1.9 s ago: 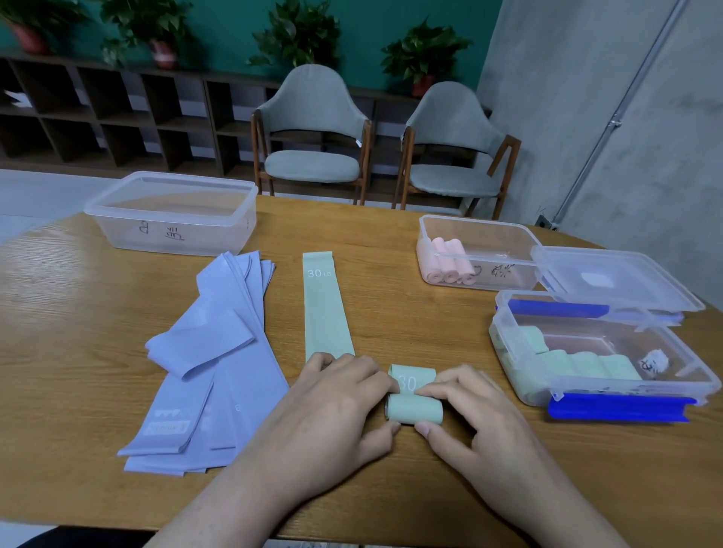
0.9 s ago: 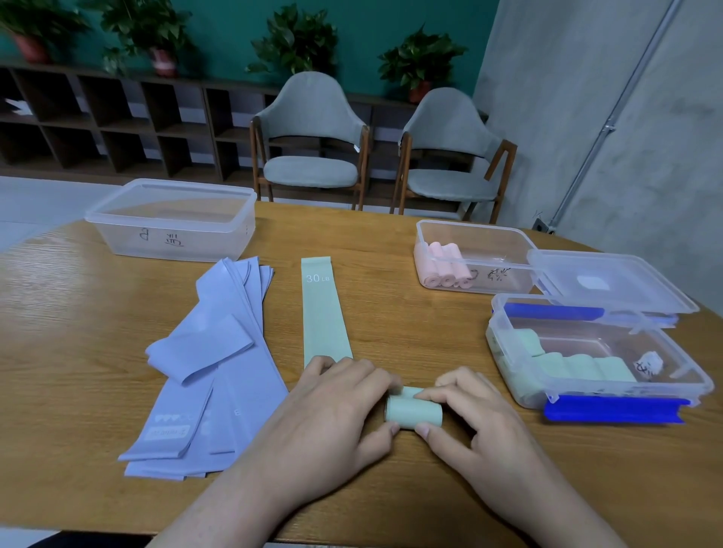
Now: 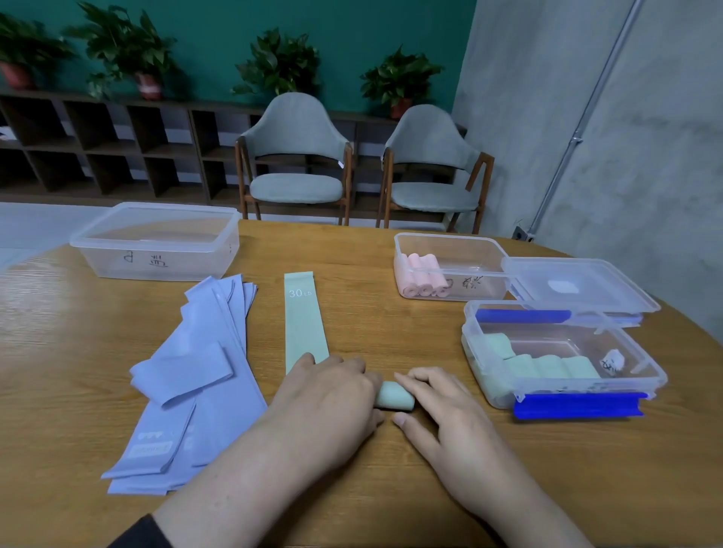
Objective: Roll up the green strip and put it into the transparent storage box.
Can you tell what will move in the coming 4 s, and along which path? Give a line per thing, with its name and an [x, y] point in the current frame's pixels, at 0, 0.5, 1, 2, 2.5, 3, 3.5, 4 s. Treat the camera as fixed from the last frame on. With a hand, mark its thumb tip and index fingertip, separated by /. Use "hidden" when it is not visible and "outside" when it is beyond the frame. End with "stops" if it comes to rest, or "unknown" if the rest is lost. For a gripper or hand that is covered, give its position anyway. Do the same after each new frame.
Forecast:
green resistance band: [393, 395] [410, 389] [415, 387] [531, 332] [526, 343] stops
green resistance band: [304, 328] [304, 328] [304, 328] [304, 328] [304, 328] [304, 328] [304, 328] [308, 355]
left hand: [388, 398]/[375, 380] [402, 385]/[412, 356] [404, 369]/[418, 350] [489, 339]/[480, 301] [493, 340]/[480, 304] [493, 339]/[480, 304] [314, 303]/[324, 297] [289, 343]/[296, 345]
right hand: [393, 416]/[390, 375] [406, 401]/[410, 379] [418, 396]/[416, 371] [538, 336]/[526, 326] [529, 350]/[508, 334] [519, 316]/[511, 320] [374, 349]/[368, 347] [356, 384]/[344, 385]

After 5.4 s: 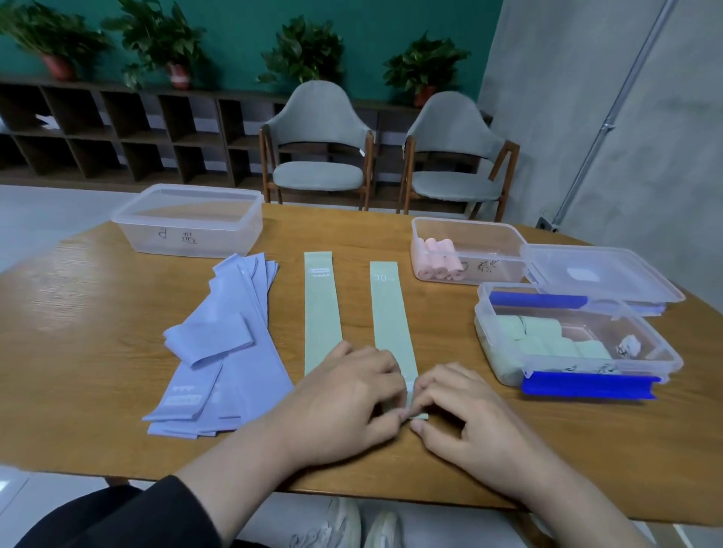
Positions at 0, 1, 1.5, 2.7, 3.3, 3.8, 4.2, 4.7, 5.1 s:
left hand: [408, 410]/[395, 408] [397, 407]/[389, 403] [394, 392]/[383, 399] [391, 386]/[384, 390] [390, 383]/[387, 383] [390, 385]/[385, 377] [387, 378]/[385, 381] [388, 379]/[388, 379] [387, 382]/[387, 375]
right hand: [412, 426]/[413, 423] [411, 411]/[409, 410] [411, 399]/[406, 404] [410, 389]/[403, 389] [408, 387]/[398, 381] [411, 385]/[402, 378] stops

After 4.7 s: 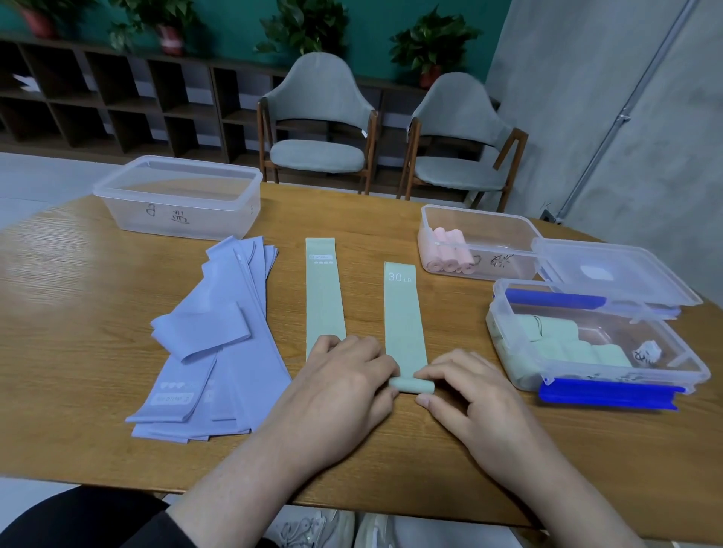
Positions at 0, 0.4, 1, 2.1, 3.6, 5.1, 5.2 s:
green resistance band: [403, 334] [405, 336] [406, 339] [405, 344] [408, 351] [411, 362] [411, 362]

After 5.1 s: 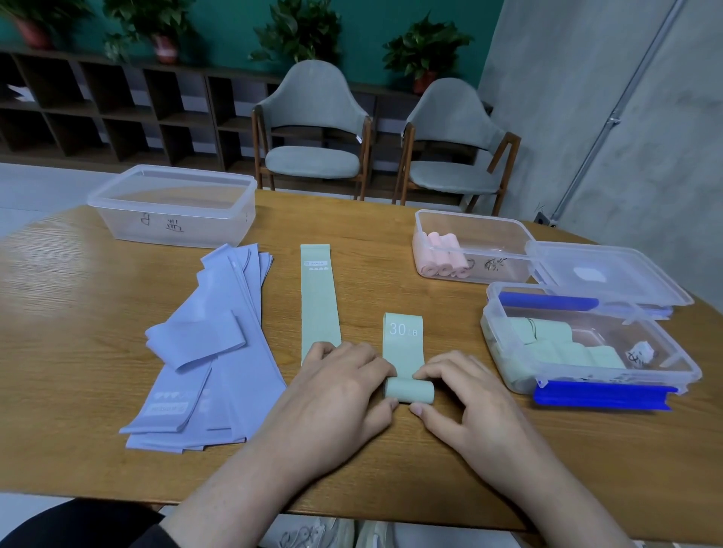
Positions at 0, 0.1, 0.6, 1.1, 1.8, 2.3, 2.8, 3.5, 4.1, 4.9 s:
green resistance band: [406, 367] [405, 367] [405, 371] [404, 374] [404, 377] [404, 379] [404, 381] [403, 383] [404, 381] [406, 362]
left hand: [399, 395]/[395, 379] [400, 398]/[395, 374] [398, 399]/[393, 374] [397, 395]/[393, 373] [396, 394]/[392, 372] [397, 392]/[393, 371] [397, 393]/[394, 369] [395, 392]/[393, 372] [393, 381]/[397, 361] [397, 367]/[393, 342]
right hand: [414, 408]/[411, 385] [415, 404]/[411, 387] [417, 402]/[410, 383] [415, 406]/[409, 379] [415, 402]/[410, 382] [415, 403]/[408, 376] [414, 403]/[409, 377] [416, 402]/[409, 377] [417, 393]/[411, 371] [406, 379]/[404, 341]

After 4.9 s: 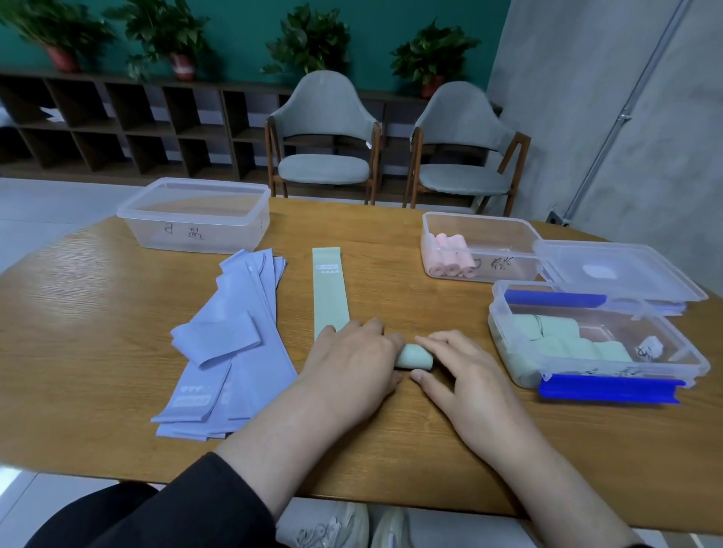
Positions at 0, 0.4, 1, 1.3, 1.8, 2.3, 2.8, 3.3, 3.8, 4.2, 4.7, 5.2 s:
green resistance band: [413, 357] [419, 357] [454, 359] [545, 343] [614, 305] [595, 328] [602, 330] stops
green resistance band: [331, 307] [331, 307] [331, 307] [331, 307] [331, 307] [331, 307] [331, 307] [331, 307] [360, 324] [370, 324] [366, 321] [366, 318]
left hand: [405, 362]/[401, 339] [416, 358]/[418, 327] [448, 352]/[453, 330] [528, 340]/[533, 313] [522, 316]/[508, 284] [527, 316]/[514, 282] [527, 316]/[513, 281] [370, 254]/[378, 238] [343, 329]/[350, 310] [361, 327]/[360, 325] [368, 404]/[360, 394] [363, 383]/[358, 386]
right hand: [414, 374]/[411, 338] [418, 375]/[421, 352] [453, 368]/[448, 343] [545, 356]/[541, 325] [606, 303]/[613, 298] [618, 326]/[589, 323] [596, 315]/[575, 319] [450, 280]/[447, 289] [362, 341]/[370, 310] [386, 343]/[380, 342] [378, 400]/[380, 399] [379, 387]/[378, 390]

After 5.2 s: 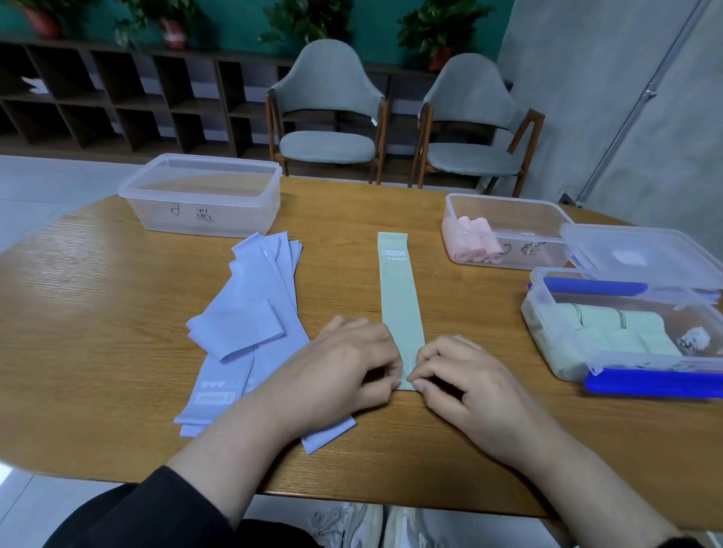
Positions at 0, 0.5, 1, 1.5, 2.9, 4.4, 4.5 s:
green resistance band: [400, 308] [401, 309] [401, 307] [403, 308] [407, 314] [404, 322] [404, 323]
left hand: [398, 378]/[391, 381] [398, 373]/[390, 380] [398, 375]/[393, 365] [397, 360]/[394, 365] [398, 363]/[396, 362] [400, 372]/[397, 358] [401, 375]/[396, 359]
right hand: [415, 383]/[412, 385] [417, 377]/[413, 379] [413, 377]/[408, 366] stops

